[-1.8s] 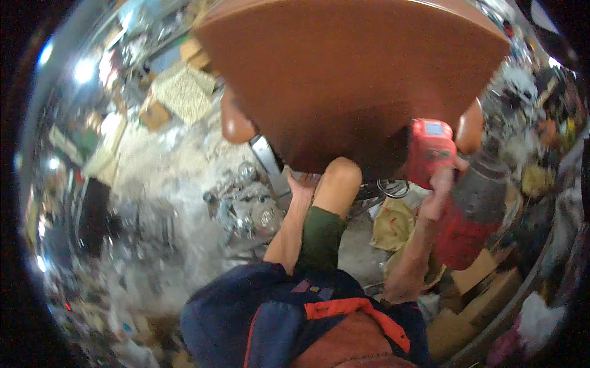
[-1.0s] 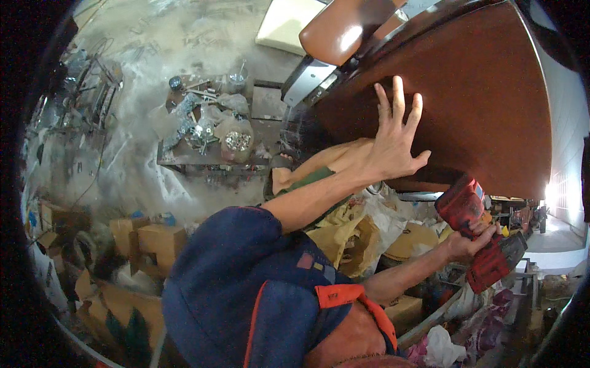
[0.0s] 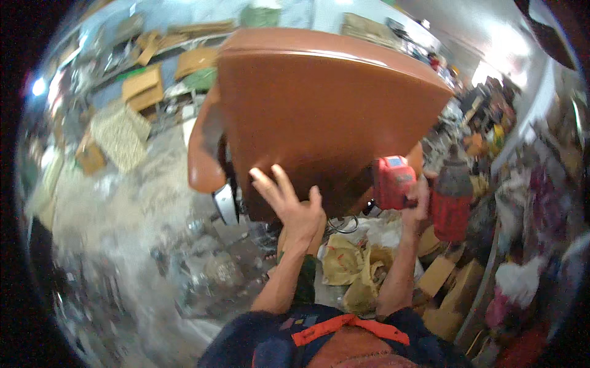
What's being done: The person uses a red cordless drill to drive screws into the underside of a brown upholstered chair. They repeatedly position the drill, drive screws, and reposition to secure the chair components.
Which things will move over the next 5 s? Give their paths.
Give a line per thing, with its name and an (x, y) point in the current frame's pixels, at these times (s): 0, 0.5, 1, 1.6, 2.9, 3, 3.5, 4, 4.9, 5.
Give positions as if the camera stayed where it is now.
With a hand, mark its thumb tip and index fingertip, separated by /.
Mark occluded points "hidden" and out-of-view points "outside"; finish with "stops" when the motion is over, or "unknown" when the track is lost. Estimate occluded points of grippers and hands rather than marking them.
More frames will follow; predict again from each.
red cordless drill: (442, 201) (429, 200) (418, 195) (400, 179) (419, 172) (422, 170) (427, 167) (430, 165) (424, 156) (424, 154)
metal screw with washer: hidden (428, 110) (414, 102) (410, 89) (411, 91) (410, 91) (413, 90) (415, 91) (426, 85) (430, 86)
left hand: (312, 189)/(278, 166) (407, 100)/(419, 85) (435, 85)/(426, 80) (415, 80)/(422, 86) (409, 86)/(415, 92) (410, 88)/(415, 96) (409, 89)/(419, 97) (407, 83)/(419, 85) (458, 90)/(457, 84) (451, 95)/(449, 89)
right hand: (415, 186)/(417, 179) (411, 186)/(413, 177) (396, 187)/(403, 168) (386, 185)/(393, 166) (402, 175)/(404, 171) (403, 175)/(405, 170) (410, 175)/(413, 168) (414, 173)/(416, 167) (413, 170)/(426, 154) (415, 167)/(429, 154)

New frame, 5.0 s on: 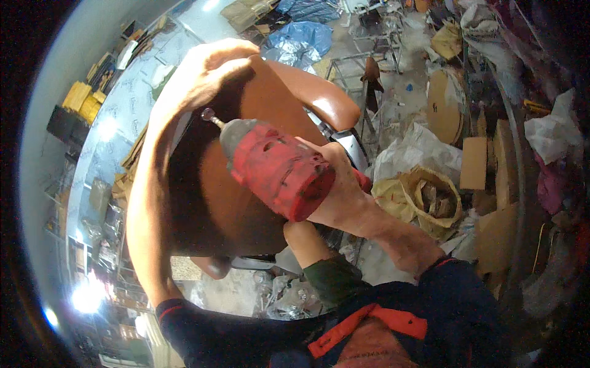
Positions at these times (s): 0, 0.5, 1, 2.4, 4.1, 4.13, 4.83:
red cordless drill: (275, 166) (259, 176) (277, 169) (294, 148) (302, 131) (303, 130) (295, 109)
left hand: (249, 66)/(253, 53) (249, 61)/(255, 56) (252, 63)/(259, 59) (217, 124)/(235, 111) (205, 116)/(215, 99) (205, 115)/(216, 99) (211, 124)/(219, 117)
right hand: (275, 190)/(283, 154) (276, 188)/(288, 162) (275, 190)/(289, 164) (289, 189)/(286, 174) (295, 176)/(291, 147) (295, 177)/(290, 146) (287, 147)/(285, 130)

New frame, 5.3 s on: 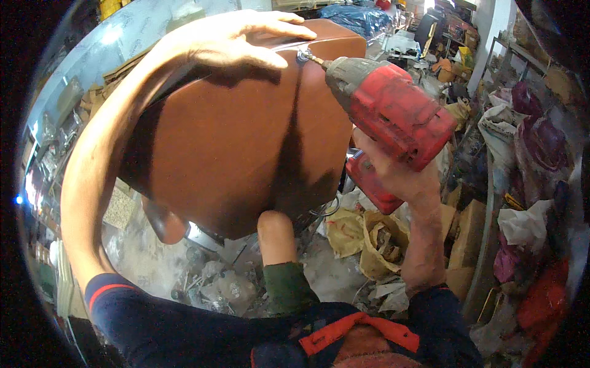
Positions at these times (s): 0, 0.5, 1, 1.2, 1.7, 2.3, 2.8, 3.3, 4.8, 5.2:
red cordless drill: (387, 110) (386, 115) (393, 114) (375, 123) (390, 166) (380, 144) (379, 133) (374, 133) (381, 130) (380, 130)
left hand: (275, 64)/(308, 35) (284, 68)/(313, 39) (294, 63)/(325, 37) (292, 67)/(318, 39) (292, 80)/(314, 52) (294, 62)/(318, 61) (288, 55)/(312, 55) stops
right hand: (363, 138)/(366, 123) (359, 143)/(367, 122) (358, 145)/(364, 126) (356, 155)/(355, 135) (357, 182)/(344, 165) (346, 157)/(339, 138) (346, 148)/(347, 139) (340, 146)/(344, 146) (346, 149)/(354, 135) (345, 150)/(352, 137)

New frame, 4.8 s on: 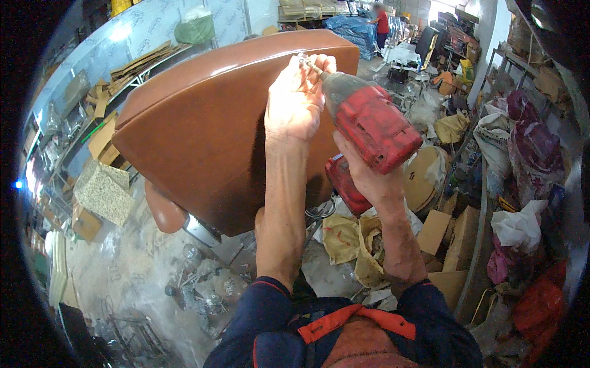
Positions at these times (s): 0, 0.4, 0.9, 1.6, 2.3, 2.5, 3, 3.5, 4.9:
red cordless drill: (369, 123) (369, 124) (367, 119) (376, 111) (384, 109) (385, 111) (383, 113) (377, 116) (378, 117)
right hand: (337, 140)/(345, 128) (336, 141)/(343, 131) (342, 137)/(352, 124) (347, 131)/(354, 115) (360, 143)/(347, 115) (359, 149)/(348, 115) (350, 139)/(351, 130) (352, 140)/(346, 123) (350, 141)/(341, 128)

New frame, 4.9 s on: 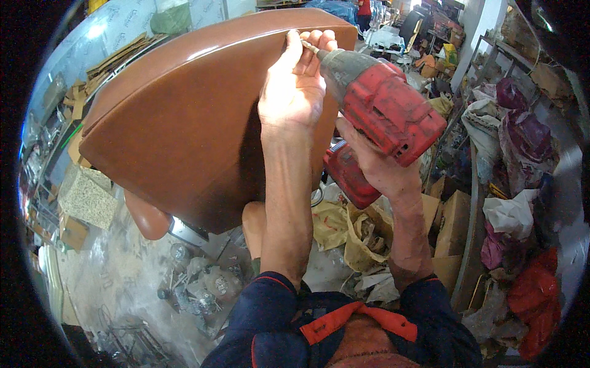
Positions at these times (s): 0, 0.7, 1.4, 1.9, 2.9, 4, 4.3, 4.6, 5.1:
red cordless drill: (381, 107) (361, 117) (362, 125) (365, 116) (364, 115) (360, 127) (361, 131) (362, 137) (361, 138)
left hand: (289, 34)/(309, 31) (288, 36)/(308, 34) (288, 43)/(302, 37) (287, 44)/(302, 35) (287, 44)/(302, 36) (288, 46)/(303, 45) (295, 47)/(307, 44) (299, 49)/(309, 44) (286, 46)/(306, 43)
right hand: (350, 134)/(339, 119) (334, 134)/(329, 121) (325, 137)/(319, 120) (326, 131)/(328, 129) (326, 136)/(325, 127) (326, 143)/(323, 135) (327, 142)/(323, 138) (325, 148)/(322, 141) (324, 150)/(321, 140)

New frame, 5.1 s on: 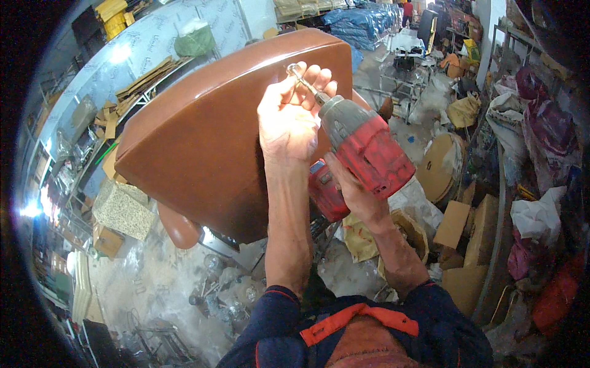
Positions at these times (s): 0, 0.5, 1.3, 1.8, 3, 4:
red cordless drill: (365, 150) (367, 150) (371, 149) (362, 149) (353, 161) (351, 170)
metal screw with washer: (293, 70) (288, 71) (301, 75) (297, 76) (260, 198) (278, 123)
left hand: (279, 72)/(299, 66) (276, 68)/(295, 68) (285, 77)/(293, 64) (283, 75)/(291, 65) (253, 200)/(253, 193) (262, 123)/(271, 116)
right hand: (330, 165)/(327, 155) (330, 166)/(331, 161) (334, 164)/(331, 151) (329, 161)/(328, 154) (327, 178)/(319, 159) (337, 182)/(324, 168)

